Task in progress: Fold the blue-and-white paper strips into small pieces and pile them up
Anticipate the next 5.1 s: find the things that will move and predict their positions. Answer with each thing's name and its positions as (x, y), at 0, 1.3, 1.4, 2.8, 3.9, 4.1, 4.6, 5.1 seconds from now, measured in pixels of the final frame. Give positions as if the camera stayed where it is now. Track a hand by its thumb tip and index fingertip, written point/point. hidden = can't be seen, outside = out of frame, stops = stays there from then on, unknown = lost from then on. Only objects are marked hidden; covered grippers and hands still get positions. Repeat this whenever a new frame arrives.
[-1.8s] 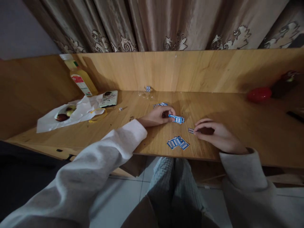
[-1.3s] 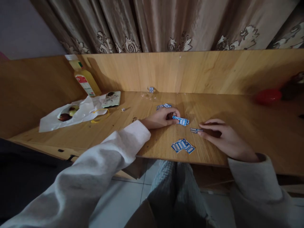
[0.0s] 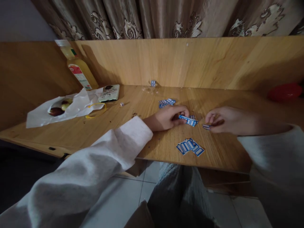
stack of blue-and-white paper strips: (188, 120) (188, 120) (188, 120) (186, 114) (190, 118) (190, 119) (191, 120) (192, 121)
small blue-and-white paper strip: (207, 127) (213, 120) stops
fanned bunch of blue-and-white paper strips: (190, 147) (190, 147) (190, 147) (202, 126) (204, 129) stops
left hand: (187, 123)/(188, 121) (187, 121)/(188, 122) (187, 121)/(188, 122) (183, 113)/(185, 112) (186, 122)/(190, 120) (191, 124)/(192, 120) (184, 123)/(192, 121) (184, 122)/(190, 121)
right hand: (207, 130)/(208, 126) (212, 148)/(201, 131) (210, 163)/(194, 142) (201, 131)/(199, 121) (191, 121)/(194, 117) (191, 122)/(193, 121) (191, 123)/(190, 121) (198, 127)/(197, 121)

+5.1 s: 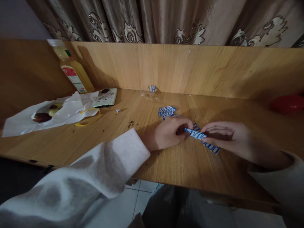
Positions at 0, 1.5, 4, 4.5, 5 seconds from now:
fanned bunch of blue-and-white paper strips: (211, 147) (213, 145) hidden hidden (243, 172)
right hand: (202, 141)/(201, 134) (212, 147)/(205, 142) unknown

